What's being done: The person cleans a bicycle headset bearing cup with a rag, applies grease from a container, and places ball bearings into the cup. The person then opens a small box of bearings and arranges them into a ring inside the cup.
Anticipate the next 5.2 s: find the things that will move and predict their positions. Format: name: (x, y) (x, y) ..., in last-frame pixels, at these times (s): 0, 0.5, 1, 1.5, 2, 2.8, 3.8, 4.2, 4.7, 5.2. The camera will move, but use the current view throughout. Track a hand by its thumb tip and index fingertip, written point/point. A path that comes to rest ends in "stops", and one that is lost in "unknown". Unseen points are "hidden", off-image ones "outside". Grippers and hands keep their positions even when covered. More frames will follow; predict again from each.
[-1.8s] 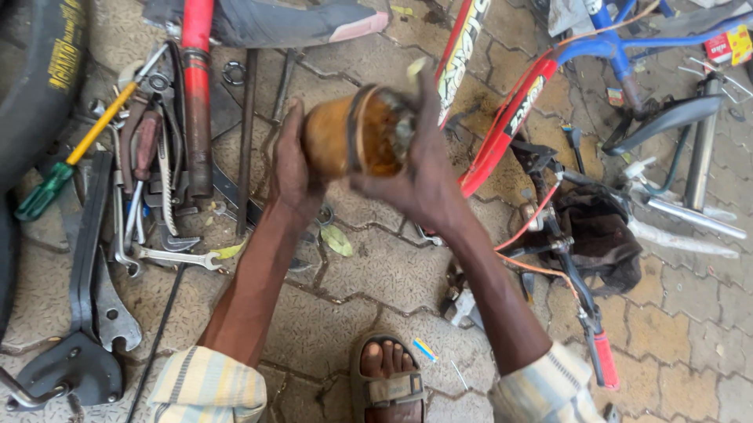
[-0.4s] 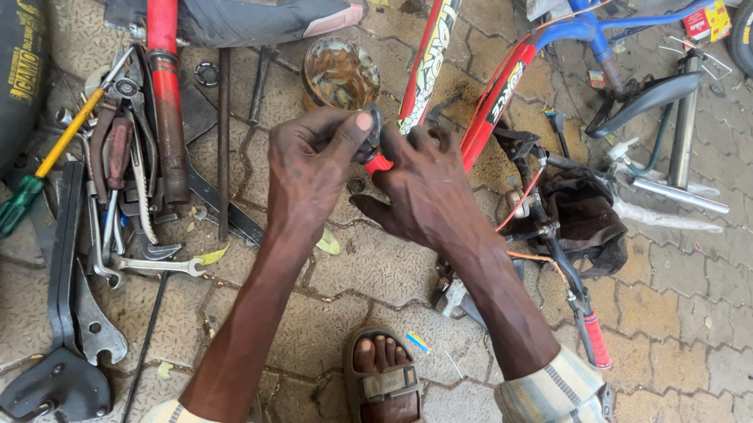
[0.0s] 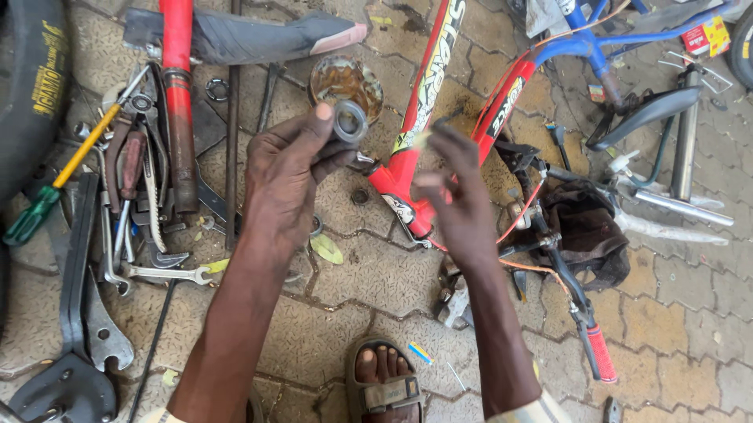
steel bearing cup: (348, 120) (392, 140) (388, 146) (385, 126) (392, 142) (397, 148) (402, 154) (391, 149) (386, 143) (363, 242)
left hand: (332, 116)/(344, 117) (363, 119)/(381, 137) (360, 121)/(379, 140) (358, 122)/(375, 125) (366, 125)/(382, 135) (371, 132)/(385, 142) (376, 142)/(387, 145) (364, 135)/(380, 144) (362, 142)/(374, 141) (324, 143)/(309, 136)
right hand: (417, 174)/(417, 137) (482, 193)/(407, 134) (461, 201)/(416, 152) (407, 219)/(447, 143) (364, 227)/(458, 145) (396, 180)/(484, 100) (397, 179)/(478, 98) (382, 223)/(471, 149) (372, 220)/(453, 161) (359, 254)/(382, 197)

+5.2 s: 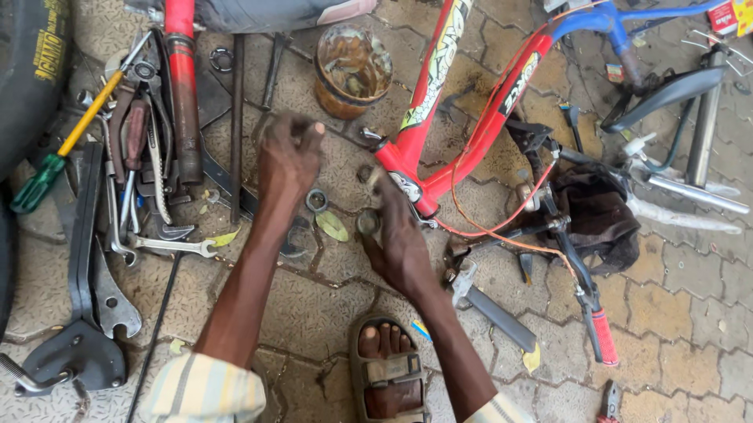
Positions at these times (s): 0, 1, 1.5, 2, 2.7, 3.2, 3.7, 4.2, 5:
open brown grease container: (352, 71) (384, 81) (375, 81) (375, 76) (354, 89) (329, 67) (342, 60) stops
dark brown rag: (594, 219) (594, 219) (594, 219) (594, 219) (594, 219) (594, 219) (578, 206) (638, 222) (641, 272)
left hand: (330, 119)/(315, 111) (414, 137)/(346, 41) (393, 142)/(345, 33) (393, 135)/(338, 29) (380, 143)/(317, 37) (360, 114)/(291, 22) (313, 68)/(286, 33) (282, 84)/(278, 72) (405, 149)/(403, 140)
right hand: (364, 233)/(388, 176) (391, 181)/(444, 106) (418, 180)/(414, 113) (405, 192)/(422, 106) (437, 154)/(420, 99) (401, 183)/(383, 140) (576, 202)/(596, 188) (652, 234)/(679, 251) (585, 168)/(598, 147)

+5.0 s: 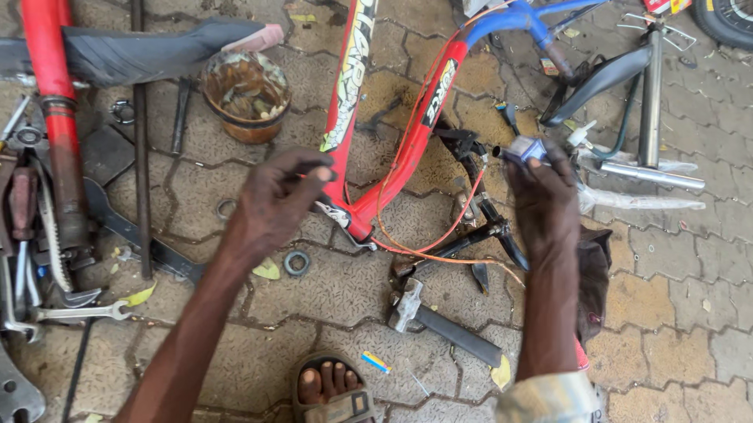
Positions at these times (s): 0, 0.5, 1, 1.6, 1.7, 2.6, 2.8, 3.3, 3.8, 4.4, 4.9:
small blue and white box: (526, 150) (369, 178) (363, 186) (357, 187) (358, 180) (346, 179) (345, 178) (345, 185) (339, 191) (368, 239) (341, 288)
small clear plastic bag: hidden hidden hidden hidden hidden hidden hidden hidden hidden (399, 174) (362, 198)
left hand: (329, 174)/(330, 165) (380, 203)/(366, 161) (351, 208)/(354, 167) (354, 202)/(350, 166) (350, 197)/(348, 162) (331, 181)/(329, 183) (333, 187)/(328, 188) (323, 181)/(324, 185) (326, 191)/(319, 194) (359, 242)/(352, 237) (347, 193)/(344, 181)
right hand: (526, 166)/(537, 143) (382, 193)/(380, 165) (388, 182)/(383, 167) (363, 198)/(361, 176) (363, 194)/(365, 167) (357, 190)/(362, 170) (353, 185)/(359, 167) (364, 182)/(378, 180) (343, 209)/(345, 195) (427, 168)/(425, 169) (377, 179)/(382, 166)

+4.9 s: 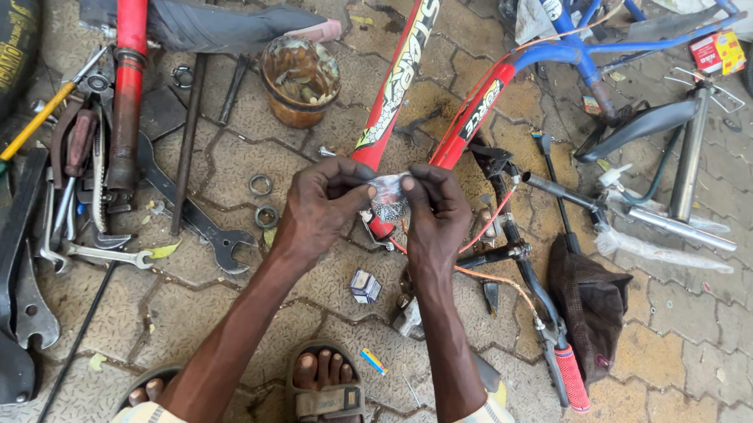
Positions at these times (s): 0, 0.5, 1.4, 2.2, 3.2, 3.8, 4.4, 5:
small clear plastic bag: (388, 197) (382, 197) hidden (367, 198) (353, 177) (361, 179) (364, 180) (373, 180)
bunch of steel ball bearings: (387, 209) (380, 208) hidden (364, 208) (359, 182) (358, 187) (349, 187) (341, 187)
left hand: (375, 190)/(374, 178) (376, 190)/(376, 182) (361, 178)/(363, 185) (339, 148)/(343, 148) (286, 120)/(341, 106) (298, 121)/(371, 106) (290, 121)/(369, 104) (308, 119)/(368, 107)
right hand: (406, 182)/(413, 171) (405, 186)/(413, 171) (377, 194)/(376, 182) (370, 188)/(367, 186) (346, 192)/(352, 162) (347, 201)/(363, 158) (356, 200)/(366, 158) (361, 198)/(377, 164)

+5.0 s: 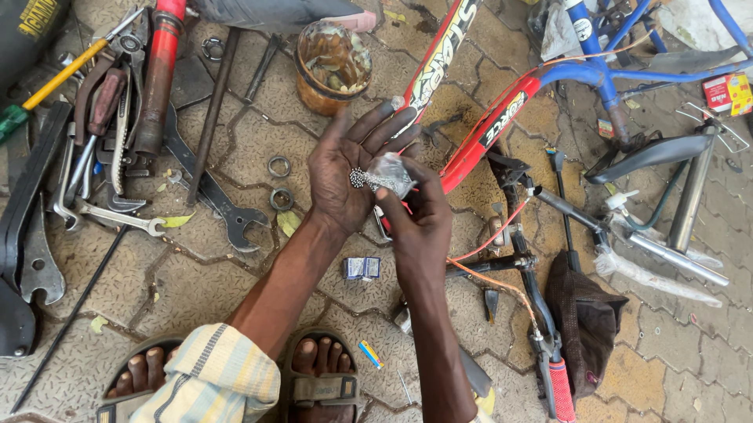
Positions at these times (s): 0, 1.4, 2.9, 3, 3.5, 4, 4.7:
steel bearing cup: (281, 199) hidden (305, 183) (323, 165) (348, 123) (369, 135) (377, 143)
small clear plastic bag: (391, 175) hidden (414, 182) (414, 182) hidden hidden hidden
bunch of steel ball bearings: (358, 179) (294, 160) (249, 158) (267, 168) hidden hidden (346, 187)
left hand: (335, 106)/(394, 102) (245, 87)/(325, 80) (212, 82)/(276, 81) (252, 102)/(308, 103) (336, 125)/(360, 108) (349, 124)/(379, 120) (363, 140)/(390, 136)
right hand: (377, 191)/(397, 160) (428, 159)/(437, 159) (296, 196)/(317, 152) (318, 191)/(346, 138) (334, 181)/(344, 156) (348, 188)/(348, 174) (376, 175)/(381, 153)

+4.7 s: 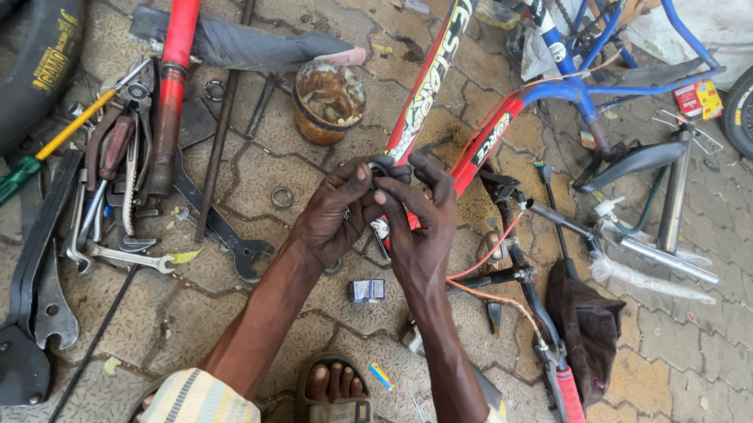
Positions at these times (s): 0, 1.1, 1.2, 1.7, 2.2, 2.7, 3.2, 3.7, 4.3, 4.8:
left hand: (362, 168)/(386, 161) (357, 150)/(390, 156) (354, 149)/(390, 155) (349, 155)/(386, 158) (359, 162)/(387, 171) (363, 164)/(390, 170) (368, 171)/(394, 173) (351, 153)/(387, 156) (362, 164)/(389, 161) (350, 152)/(385, 157)
right hand: (376, 200)/(380, 179) (357, 221)/(372, 189) (351, 229)/(352, 196) (377, 203)/(383, 187) (378, 211)/(375, 187) (377, 205)/(381, 184) (359, 217)/(390, 159) (350, 224)/(349, 206) (375, 193)/(382, 180) (355, 223)/(357, 196)

